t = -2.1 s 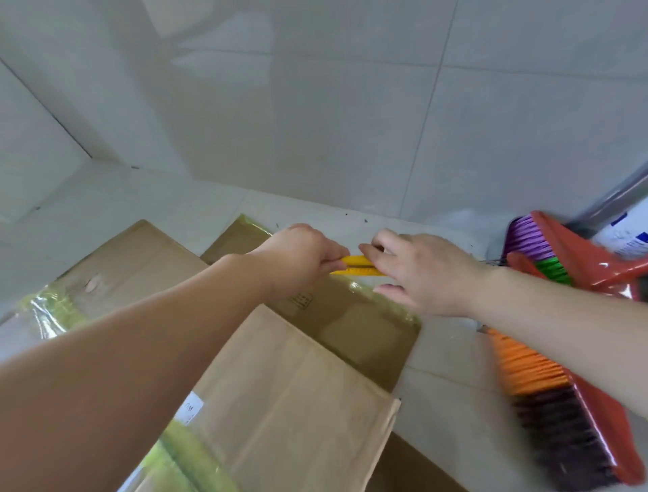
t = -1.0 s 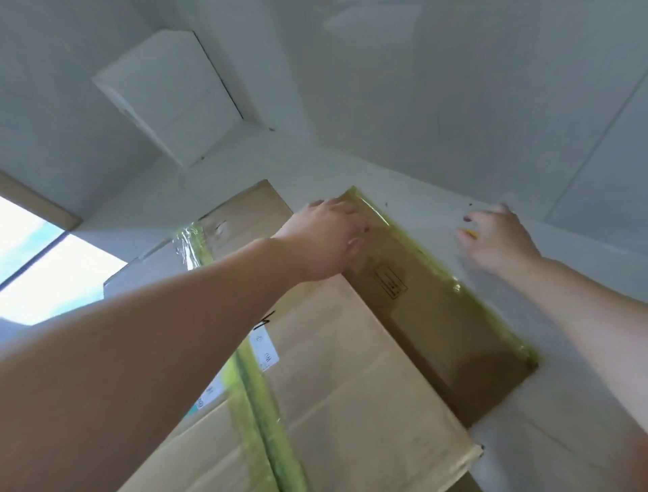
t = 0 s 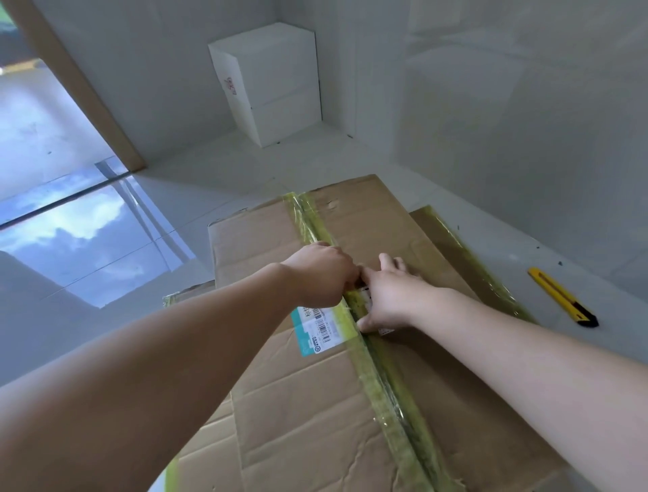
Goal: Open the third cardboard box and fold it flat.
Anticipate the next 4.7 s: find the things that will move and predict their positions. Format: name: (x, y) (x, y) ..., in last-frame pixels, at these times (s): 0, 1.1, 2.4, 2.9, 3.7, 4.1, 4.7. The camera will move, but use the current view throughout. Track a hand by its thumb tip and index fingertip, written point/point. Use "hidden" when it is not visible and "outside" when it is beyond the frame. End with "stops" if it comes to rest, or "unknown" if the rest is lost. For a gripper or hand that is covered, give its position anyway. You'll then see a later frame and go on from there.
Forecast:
large cardboard box with yellow tape: (349, 340) (339, 285) (350, 294) (322, 286) (314, 309) (331, 349) (334, 335)
left hand: (334, 280)/(345, 288) (186, 163)/(207, 175) (302, 268)/(295, 254) (242, 283)/(247, 258) (313, 314)/(314, 304) (350, 394)/(337, 394) (308, 348)/(312, 331)
right hand: (354, 325)/(357, 274) (431, 171)/(414, 150) (409, 264)/(433, 246) (321, 274)/(346, 294) (353, 405)/(406, 405) (374, 479)/(407, 443) (336, 334)/(349, 319)

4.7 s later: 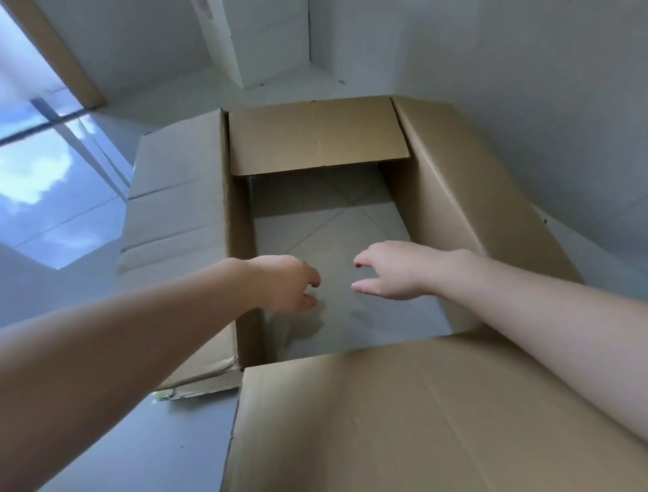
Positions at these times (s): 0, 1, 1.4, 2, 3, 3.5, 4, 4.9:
large cardboard box with yellow tape: (344, 284) (270, 193) (285, 212) (317, 238) (327, 256) (316, 236) (328, 238) (325, 227)
left hand: (319, 297)/(318, 282) (240, 192)/(215, 147) (239, 190)/(222, 145) (259, 201)/(259, 169) (277, 263)/(292, 243) (308, 222)/(303, 169) (318, 224)/(314, 169) (292, 245)/(267, 162)
right hand: (349, 283)/(357, 268) (264, 74)/(286, 13) (263, 115)/(290, 96) (404, 171)/(427, 120) (407, 208)/(410, 166) (353, 249)/(343, 225) (435, 214)/(444, 236) (425, 184)/(443, 155)

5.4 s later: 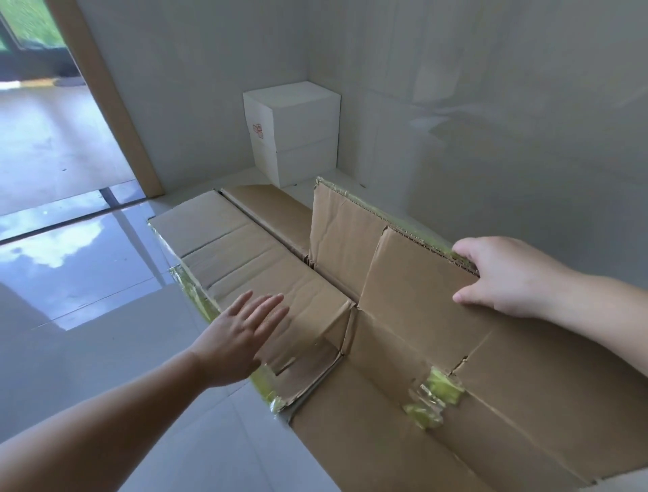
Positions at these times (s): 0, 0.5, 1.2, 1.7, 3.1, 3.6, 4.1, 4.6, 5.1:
large cardboard box with yellow tape: (359, 325) (339, 322) (361, 321) (364, 328) (365, 319) (403, 144) (297, 232) (287, 303) (284, 325)
left hand: (254, 369)/(282, 309) (334, 288)/(349, 235) (377, 282)/(355, 272) (317, 239)/(334, 234) (291, 246)/(313, 238) (306, 23)/(334, 23) (227, 202)/(254, 209) (181, 266)/(200, 264) (216, 304)/(209, 282)
right hand: (456, 293)/(468, 274) (422, 339)/(428, 324) (378, 262)/(384, 267) (398, 302)/(406, 306) (411, 272)/(404, 257) (551, 90)/(536, 93) (355, 284)/(352, 289) (263, 360)/(257, 364) (257, 373)/(267, 356)

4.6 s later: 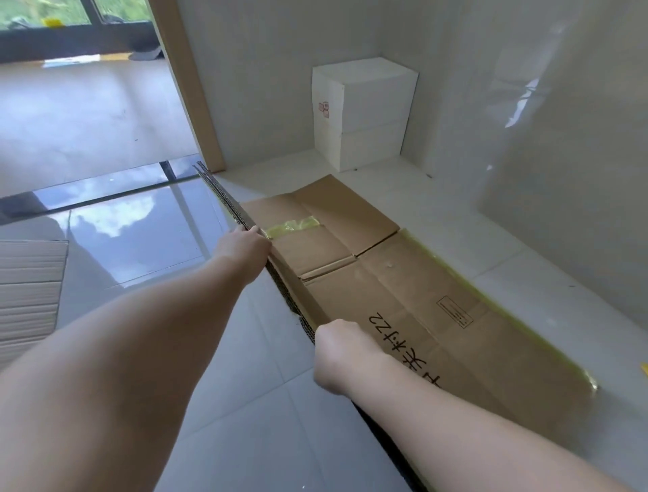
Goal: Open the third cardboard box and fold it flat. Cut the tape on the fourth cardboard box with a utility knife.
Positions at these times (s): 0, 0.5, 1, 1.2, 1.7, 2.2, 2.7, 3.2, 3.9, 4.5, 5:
large cardboard box with yellow tape: (364, 299) (349, 320) (358, 327) (355, 329) (357, 327) (355, 329) (511, 422) stops
SF cardboard box with white labels: (28, 299) (28, 299) (28, 299) (28, 299) (28, 299) (28, 299) (28, 299) (28, 299) outside outside outside
left hand: (251, 245)/(267, 245) (277, 288)/(271, 264) (311, 299)/(297, 274) (311, 300)/(297, 275) (357, 274)/(347, 254) (371, 267)/(362, 248) (317, 316)/(311, 293) (98, 314)/(85, 299) outside (102, 266)/(85, 254) outside
right hand: (336, 358)/(332, 362) (319, 367)/(328, 350) (318, 393)/(328, 354) (369, 346)/(385, 317) (376, 339)/(398, 315) (378, 342)/(398, 321) (352, 356)/(363, 325) (225, 316)/(231, 296) (168, 359)/(173, 336) (244, 290)/(247, 267) outside

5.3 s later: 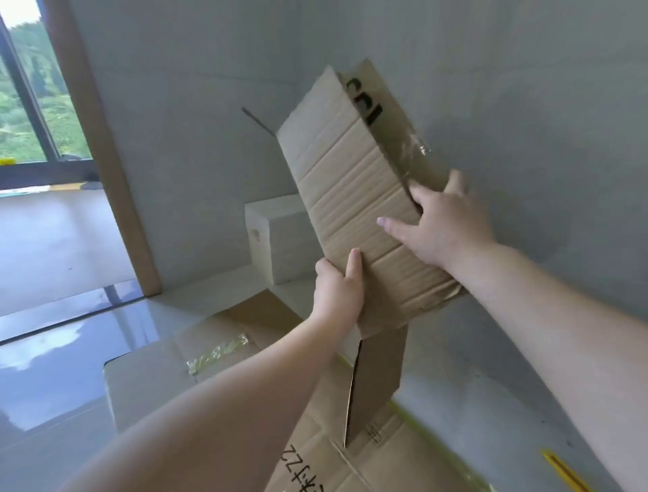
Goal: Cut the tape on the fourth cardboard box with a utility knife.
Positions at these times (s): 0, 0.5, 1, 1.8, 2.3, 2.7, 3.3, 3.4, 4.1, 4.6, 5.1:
yellow utility knife: (566, 474) (566, 474) (566, 474) (566, 474) (566, 474) outside (556, 452) (527, 406) (463, 365) (451, 390) (447, 397)
SF cardboard box with white labels: (370, 208) (308, 357) (289, 398) (291, 394) (369, 382) (369, 382) (369, 382) (369, 382) (369, 382) (304, 382) (312, 369)
left hand: (356, 245)/(340, 259) (219, 379)/(235, 344) (175, 490)/(197, 491) (374, 388)/(374, 372) (500, 425)/(504, 408) (508, 453)/(517, 438) (504, 406)/(511, 402) (491, 387)/(496, 386) (464, 359)/(479, 377) outside/(390, 470) outside/(400, 435)
right hand: (380, 215)/(406, 186) (245, 390)/(253, 383) (305, 412)/(315, 376) (385, 422)/(386, 385) (563, 465)/(566, 452) outside (565, 481)/(566, 475) (531, 433)/(530, 425) (479, 370)/(467, 390) (460, 396)/(451, 393) (454, 402)/(447, 401)

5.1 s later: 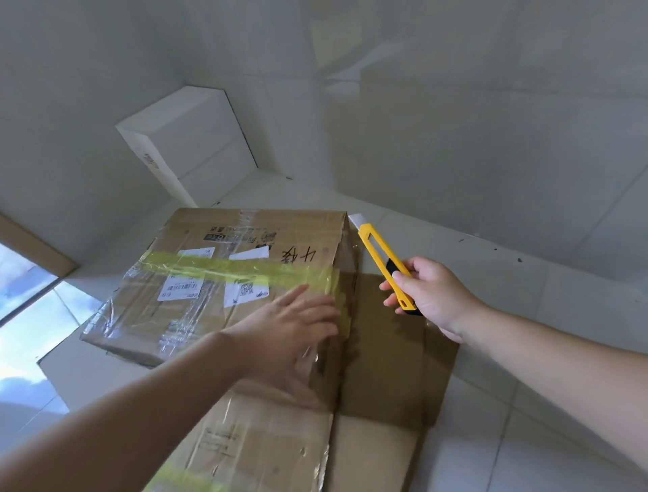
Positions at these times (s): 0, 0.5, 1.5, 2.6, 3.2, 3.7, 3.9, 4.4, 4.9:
yellow utility knife: (388, 267) (375, 244) (369, 246) (373, 266) (376, 276) (377, 282) (379, 293) (379, 340) (417, 364)
SF cardboard box with white labels: (228, 294) (234, 272) (235, 273) (233, 275) (232, 275) (232, 275) (232, 277) (232, 278) (231, 282)
left hand: (321, 399)/(342, 324) (351, 334)/(340, 307) (333, 311)/(327, 288) (315, 300)/(313, 291) (319, 301)/(317, 283) (319, 300)/(318, 282) (317, 299)/(318, 282) (304, 289)/(310, 283) (304, 287)/(308, 282)
right hand: (393, 271)/(386, 272) (381, 239)/(371, 240) (373, 241)/(366, 241) (372, 261)/(367, 265) (375, 269)/(370, 277) (374, 277)/(368, 277) (375, 283)/(367, 284) (370, 331)/(362, 338) (407, 357)/(402, 365)

